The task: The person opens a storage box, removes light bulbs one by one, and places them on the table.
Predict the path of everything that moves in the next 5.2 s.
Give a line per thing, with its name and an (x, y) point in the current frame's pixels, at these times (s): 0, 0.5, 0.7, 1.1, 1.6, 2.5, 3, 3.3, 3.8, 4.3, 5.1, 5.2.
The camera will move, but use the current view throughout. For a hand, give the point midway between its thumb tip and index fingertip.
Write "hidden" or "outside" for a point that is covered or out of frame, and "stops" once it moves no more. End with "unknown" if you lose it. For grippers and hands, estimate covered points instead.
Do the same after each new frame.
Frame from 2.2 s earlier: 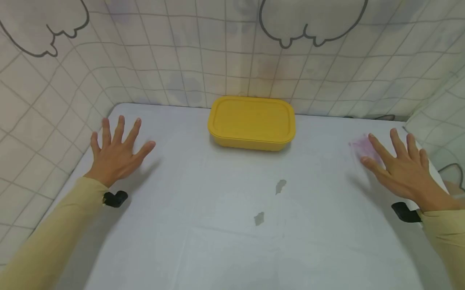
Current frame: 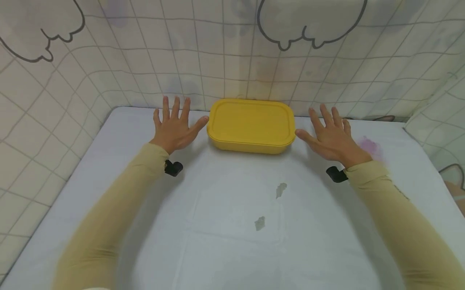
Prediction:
yellow plastic storage box: (251, 134) (251, 134) (252, 134) (251, 133) (251, 134) (251, 133) (251, 135) (251, 138) (252, 149) (254, 159) (255, 177) (255, 180)
yellow plastic lid: (251, 122) (251, 122) (252, 122) (251, 122) (251, 122) (251, 122) (251, 124) (251, 128) (252, 139) (254, 151) (255, 171) (255, 175)
left hand: (198, 109) (214, 114) (219, 115) (221, 115) (220, 117) (220, 118) (219, 119) (219, 121) (217, 134) (217, 146) (215, 169) (214, 173)
right hand: (300, 120) (288, 119) (285, 118) (279, 115) (279, 120) (280, 120) (279, 122) (280, 125) (282, 140) (285, 152) (291, 173) (292, 177)

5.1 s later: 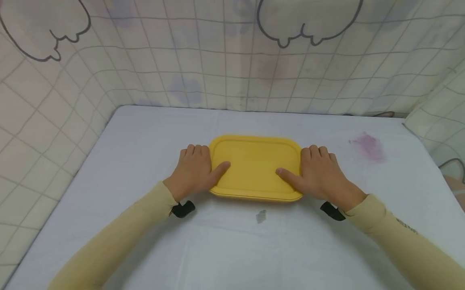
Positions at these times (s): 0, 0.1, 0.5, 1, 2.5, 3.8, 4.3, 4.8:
yellow plastic storage box: (256, 172) (256, 175) (256, 184) (255, 189) stops
yellow plastic lid: (256, 167) (256, 170) (256, 181) (255, 186) stops
left hand: (216, 165) (216, 168) (213, 179) (212, 184) (210, 165) (208, 168) stops
right hand: (291, 168) (291, 171) (292, 181) (292, 184) (296, 168) (300, 173) stops

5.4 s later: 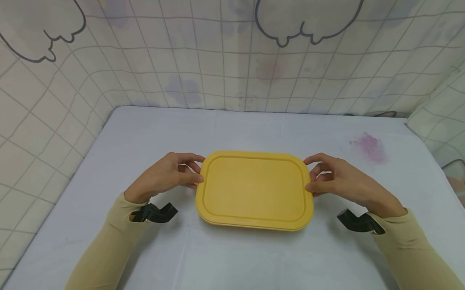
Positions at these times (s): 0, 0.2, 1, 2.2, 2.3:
yellow plastic lid: (255, 189) (255, 187) (255, 174) (256, 137) (255, 133)
left hand: (205, 170) (205, 169) (204, 159) (208, 125) (209, 123)
right hand: (301, 175) (301, 174) (302, 160) (299, 127) (298, 125)

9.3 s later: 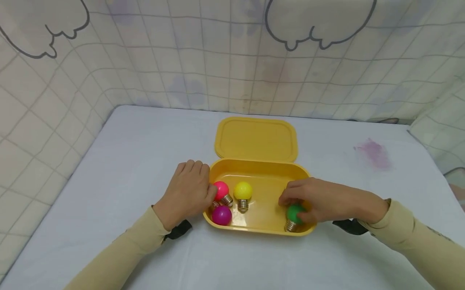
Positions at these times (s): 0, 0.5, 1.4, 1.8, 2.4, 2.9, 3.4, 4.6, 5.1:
green light bulb: (295, 215) (294, 220) (291, 227) (290, 227) (288, 227) (288, 227) (291, 225) (295, 206) (300, 194)
right hand: (286, 209) (284, 215) (282, 226) (282, 226) (282, 227) (282, 224) (283, 221) (291, 200) (296, 187)

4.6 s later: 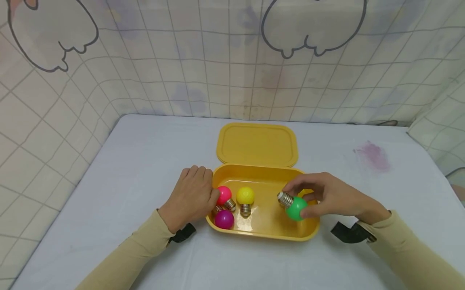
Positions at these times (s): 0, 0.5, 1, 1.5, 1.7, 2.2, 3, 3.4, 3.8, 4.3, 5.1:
green light bulb: (295, 207) (300, 196) (308, 185) (318, 178) (323, 175) (327, 172) (329, 174) stops
right hand: (290, 201) (295, 188) (303, 179) (315, 171) (318, 169) (322, 167) (321, 169) (323, 171) (323, 170) (324, 171) (332, 166)

